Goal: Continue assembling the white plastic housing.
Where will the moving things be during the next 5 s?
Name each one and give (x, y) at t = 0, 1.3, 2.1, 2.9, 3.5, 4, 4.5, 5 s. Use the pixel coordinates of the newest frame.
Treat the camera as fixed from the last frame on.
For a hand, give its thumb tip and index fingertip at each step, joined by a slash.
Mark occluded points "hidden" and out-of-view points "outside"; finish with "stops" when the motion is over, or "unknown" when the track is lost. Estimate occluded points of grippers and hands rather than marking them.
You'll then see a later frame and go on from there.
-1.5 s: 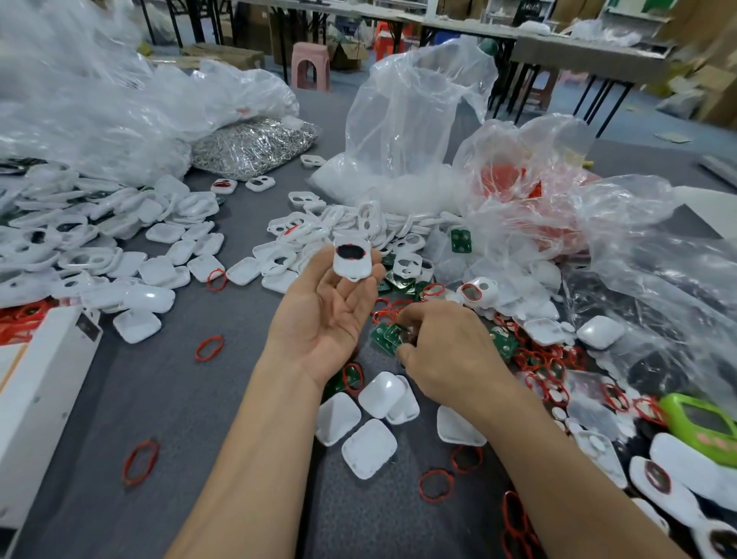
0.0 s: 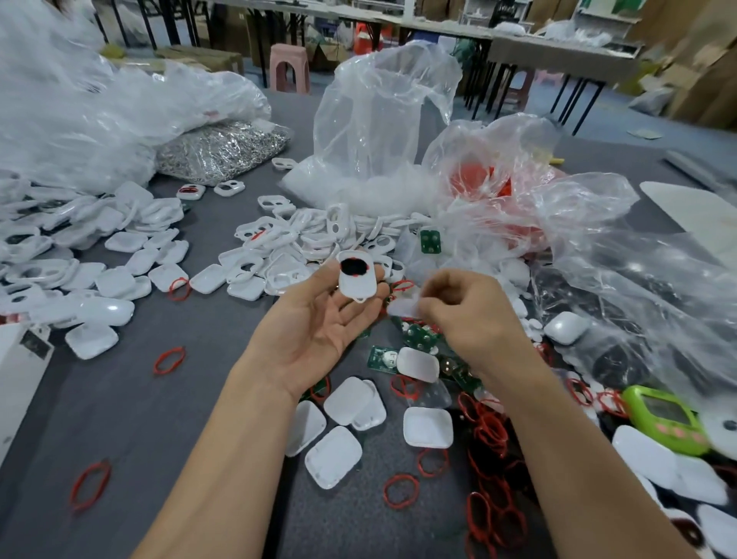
white housing front shell with dark window: (357, 277) (437, 334) (427, 322) (450, 330) (443, 332) stops
translucent silicone insert: (405, 305) (452, 328) (466, 314) (453, 329) (443, 331) (441, 332) stops
left hand: (343, 262)/(370, 263) (430, 315)/(456, 318) (419, 304)/(444, 302) (446, 333)/(462, 303) (442, 335)/(463, 302) (428, 333)/(453, 301) (433, 332)/(457, 304) (429, 330)/(451, 306)
right hand: (418, 307)/(418, 308) (466, 317)/(473, 323) (467, 318)/(465, 331) (462, 312)/(462, 308) (446, 321)/(456, 315) (456, 314)/(450, 311) (448, 322)/(444, 310) (435, 334)/(434, 321)

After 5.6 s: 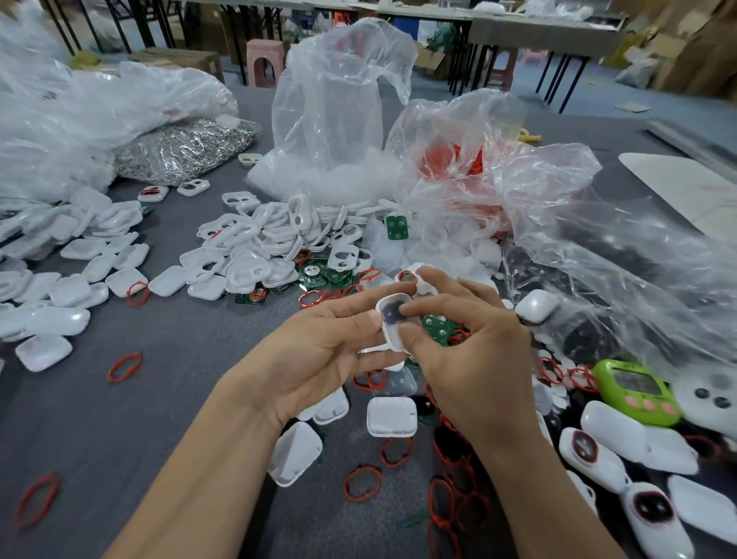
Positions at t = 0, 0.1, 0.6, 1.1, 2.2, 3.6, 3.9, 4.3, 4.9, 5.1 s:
white housing front shell with dark window: (395, 322) (396, 319) (351, 290) (346, 285) (362, 296) (393, 337) (394, 337) (397, 337) (391, 318) (387, 316)
translucent silicone insert: (395, 320) (396, 317) (351, 289) (345, 283) (362, 295) hidden hidden hidden hidden hidden
green circuit board with coin battery: hidden hidden hidden hidden (426, 318) (394, 332) (395, 333) (397, 334) (391, 316) (387, 313)
white plastic back cover: (386, 357) (386, 357) (374, 354) (404, 292) stops
left hand: (384, 316)/(410, 292) (383, 313)/(409, 292) (339, 280)/(370, 268) (335, 277)/(365, 262) (351, 286)/(382, 273) (387, 317)/(419, 314) (390, 317)/(422, 315) (387, 321)/(421, 313) (379, 305)/(415, 292) (375, 302)/(410, 286)
right hand: (397, 323)/(395, 309) (412, 307)/(413, 295) (379, 352)/(382, 344) (411, 310)/(428, 277) (434, 314)/(428, 303) (399, 312)/(401, 310) (398, 312)/(399, 308) (397, 310)/(399, 297) (418, 288)/(421, 271) (398, 301)/(395, 284)

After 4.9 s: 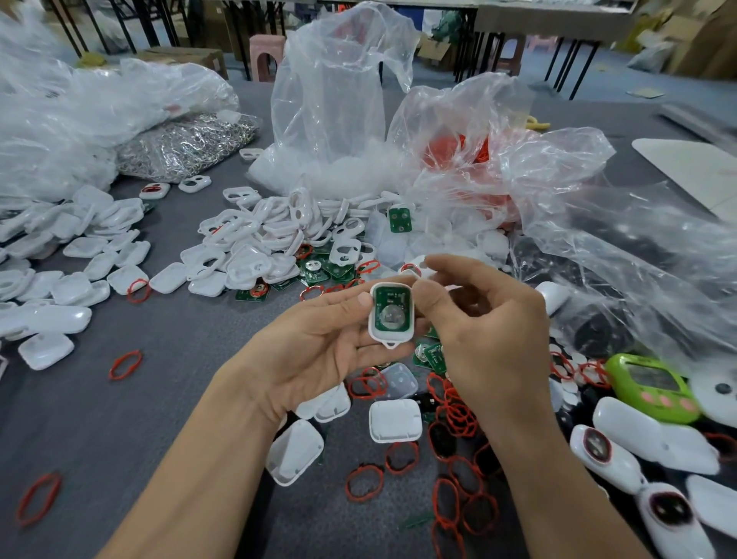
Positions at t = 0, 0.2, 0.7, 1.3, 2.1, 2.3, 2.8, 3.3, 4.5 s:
white housing front shell with dark window: (391, 312) (387, 310) (398, 324) (395, 317) (385, 326) (387, 327) (389, 336) (397, 338) (377, 313)
green circuit board with coin battery: (391, 310) (387, 307) (397, 319) (394, 312) (385, 321) (387, 323) (390, 331) (397, 333) (377, 311)
left hand: (380, 299)/(417, 285) (375, 296)/(412, 278) (386, 310)/(419, 295) (402, 325)/(420, 294) (390, 329)/(412, 302) (397, 329)/(417, 301) (401, 341)/(418, 317) (406, 340)/(425, 316) (368, 314)/(399, 295)
right hand: (419, 281)/(423, 263) (399, 294)/(396, 277) (403, 307)/(395, 296) (407, 294)/(392, 294) (424, 297)/(404, 301) (422, 298)/(401, 302) (403, 317)/(398, 306) (409, 316)/(400, 306) (452, 298)/(445, 294)

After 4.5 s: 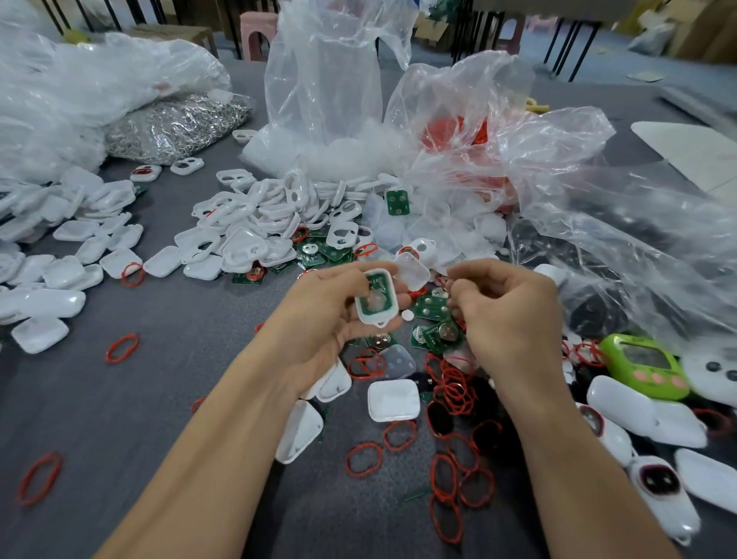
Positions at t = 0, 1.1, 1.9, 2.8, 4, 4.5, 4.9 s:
white housing front shell with dark window: (375, 296) (343, 281) (353, 290) (361, 292) (366, 298) (372, 306) (379, 307)
green circuit board with coin battery: (375, 294) (343, 279) (353, 286) (361, 290) (364, 296) (365, 302) hidden
white plastic back cover: hidden (426, 311) (434, 308) (439, 314) (398, 288) (384, 301) (380, 304)
left hand: (367, 297)/(398, 278) (342, 279)/(355, 258) (352, 285)/(369, 268) (361, 289)/(381, 271) (361, 287)/(387, 277) (372, 277)/(396, 283) (376, 305)/(404, 285)
right hand: (451, 281)/(444, 276) (440, 310)/(415, 308) (440, 330)/(448, 310) (461, 311)/(439, 313) (411, 278)/(404, 262) (397, 284)/(387, 275) (388, 277)/(383, 275)

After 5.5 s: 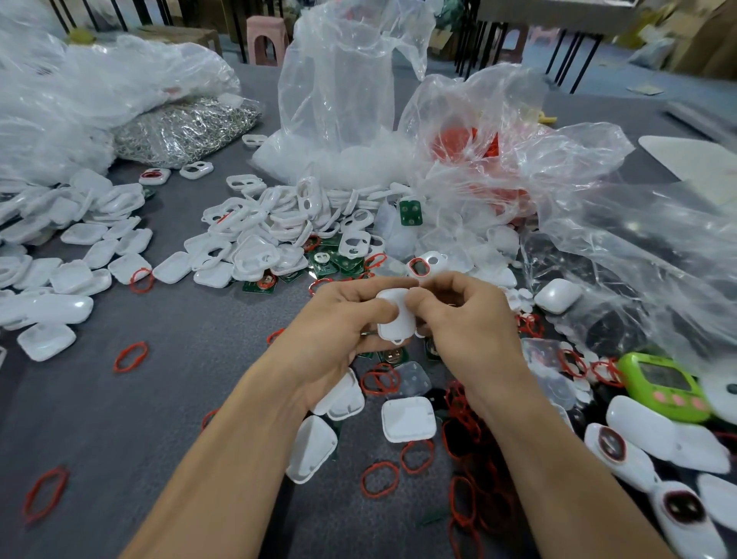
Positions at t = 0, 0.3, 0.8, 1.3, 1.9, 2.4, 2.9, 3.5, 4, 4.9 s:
white housing front shell with dark window: (396, 316) (398, 308) (402, 310) (408, 309) (413, 298) (405, 289) (402, 283) (425, 305) (414, 302) (649, 468)
white plastic back cover: (396, 313) (398, 307) (402, 307) (408, 306) (414, 296) (406, 286) (403, 281) hidden hidden hidden
left hand: (392, 315)/(421, 291) (398, 310)/(421, 279) (399, 306)/(419, 277) (401, 309)/(405, 281) (418, 302)/(430, 271) (400, 296)/(393, 281) (405, 295)/(399, 255) (416, 299)/(439, 274) (410, 299)/(426, 272) (459, 359)/(480, 307)
right hand: (407, 287)/(408, 294) (407, 283)/(391, 277) (410, 281)/(403, 284) (418, 277)/(404, 289) (418, 281)/(410, 277) (412, 301)/(409, 277) (410, 294)/(402, 275) (421, 301)/(409, 288) (404, 328)/(395, 296) (650, 466)/(672, 479)

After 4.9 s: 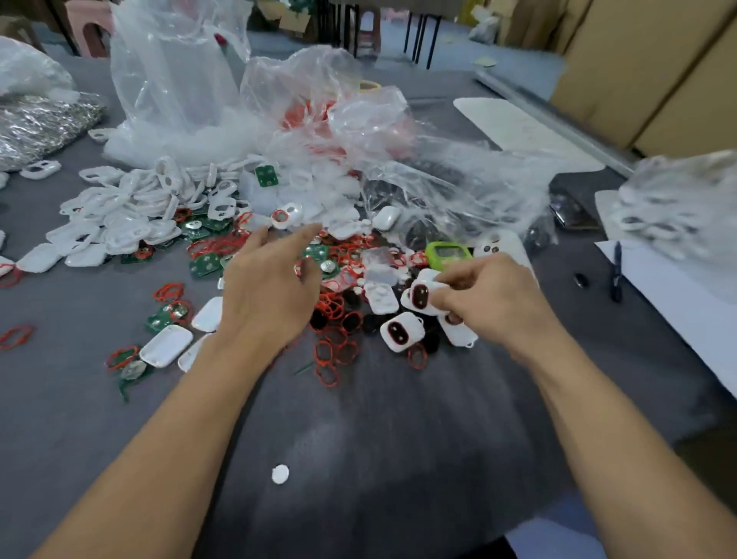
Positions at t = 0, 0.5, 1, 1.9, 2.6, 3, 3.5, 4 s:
white housing front shell with dark window: (427, 296) (428, 335) (428, 335) hidden hidden hidden hidden hidden
empty white housing front shell: hidden hidden hidden hidden (213, 209) (217, 186) (203, 197) (240, 212)
left hand: (304, 261)/(312, 224) (317, 270)/(306, 226) (307, 251)/(303, 236) (236, 239)/(236, 196) (172, 247)/(160, 209) (186, 193)/(221, 199) (193, 184)/(209, 182) (240, 203)/(248, 197)
right hand: (428, 295)/(433, 294) (386, 249)/(369, 235) (318, 227)/(314, 220) (296, 235)/(273, 213) (234, 211)/(205, 203) (214, 197)/(197, 179) (258, 244)/(255, 242) (288, 213)/(285, 211)

